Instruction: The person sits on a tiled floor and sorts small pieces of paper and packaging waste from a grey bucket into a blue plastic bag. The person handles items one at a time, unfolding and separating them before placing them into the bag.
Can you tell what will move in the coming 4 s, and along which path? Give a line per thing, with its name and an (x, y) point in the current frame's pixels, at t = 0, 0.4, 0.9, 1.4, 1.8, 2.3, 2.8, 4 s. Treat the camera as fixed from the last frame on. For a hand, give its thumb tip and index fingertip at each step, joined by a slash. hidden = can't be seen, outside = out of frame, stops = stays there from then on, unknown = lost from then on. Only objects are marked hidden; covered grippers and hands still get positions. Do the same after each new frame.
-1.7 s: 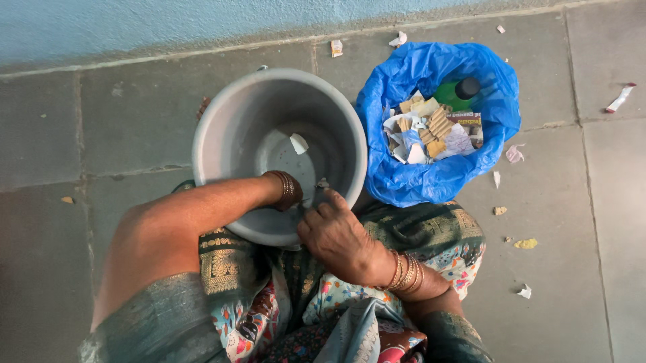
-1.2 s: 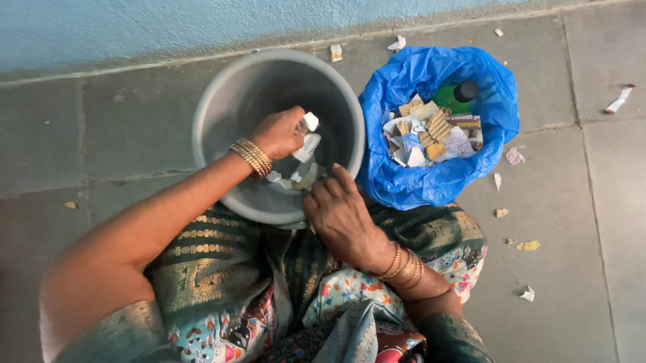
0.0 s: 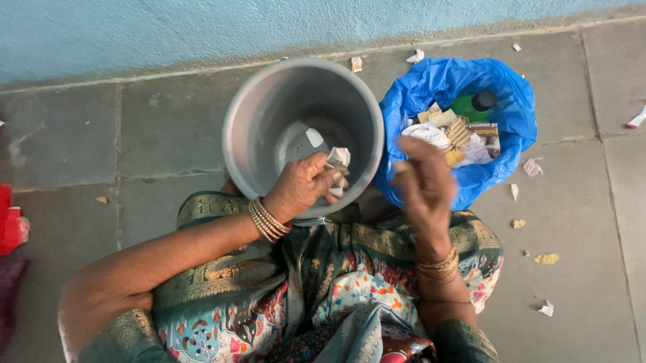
blue plastic bag: (457, 131) (457, 131) (457, 131) (457, 131) (456, 141) (444, 135) (441, 136) (449, 181)
handful of paper scraps: (338, 169) (344, 187) (447, 138) (440, 151) (440, 151) hidden hidden hidden
green plastic bottle: (472, 106) (472, 106) (472, 106) (472, 106) (472, 106) hidden hidden (489, 116)
left hand: (340, 173)/(340, 174) (349, 194)/(349, 191) (330, 168)/(337, 157) (345, 188)/(348, 166) (346, 213)/(363, 167) (349, 210)/(367, 166) (349, 209)/(367, 164) (351, 204)/(368, 162)
right hand: (400, 164)/(401, 145) (359, 178)/(357, 168) (456, 144)/(460, 138) (529, 122)/(520, 120) (518, 135)/(524, 145) (395, 166)/(415, 149) (393, 175)/(405, 175) (503, 156)/(508, 160)

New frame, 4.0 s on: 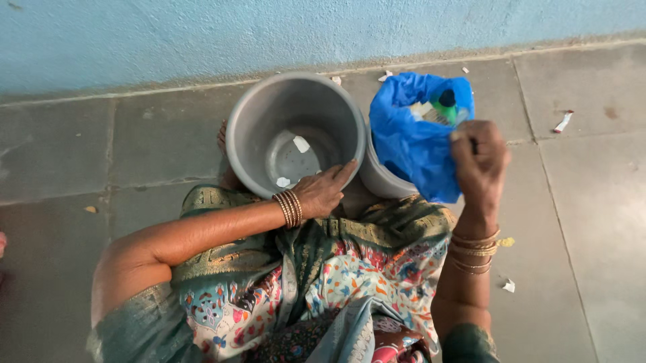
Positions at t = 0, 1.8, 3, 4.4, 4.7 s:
blue plastic bag: (422, 134) (296, 124) (306, 130) (286, 98) (290, 82)
left hand: (340, 197)/(353, 158) (253, 68)/(242, 58) (287, 64)/(278, 48) (207, 32)/(217, 26) (185, 60)/(221, 56)
right hand: (458, 135)/(462, 138) (380, 95)/(383, 88) (383, 157)/(383, 150) (378, 92)/(384, 85) (383, 29)/(382, 32)

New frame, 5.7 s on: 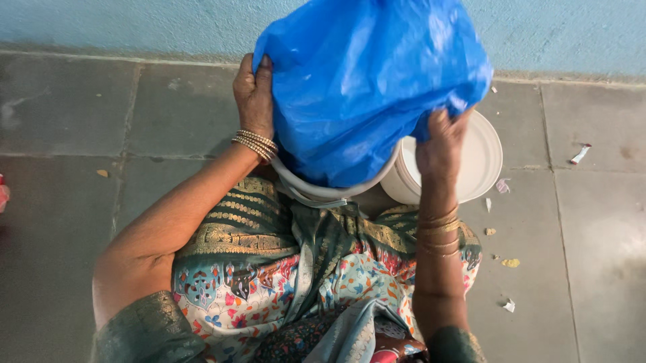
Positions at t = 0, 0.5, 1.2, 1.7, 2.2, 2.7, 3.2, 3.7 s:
blue plastic bag: (363, 86) (372, 82) (417, 70) (585, 89) (465, 130) (463, 137) (460, 137) (484, 129)
blue printed wrapper: hidden hidden hidden (374, 147) (374, 147) (375, 145) (338, 166) (346, 164)
left hand: (266, 60)/(275, 69) (238, 32)/(253, 11) (298, 6)/(303, 10) (361, 16)/(365, 16) (389, 128)/(402, 97) (375, 150)/(388, 120) (332, 166)/(338, 146) (413, 106)/(414, 78)
right hand: (440, 108)/(460, 75) (452, 112)/(454, 103) (573, 29)/(587, 14) (605, 126)/(613, 106) (427, 172)/(417, 168) (420, 178)/(416, 172) (464, 146)/(494, 120) (447, 186)/(453, 182)

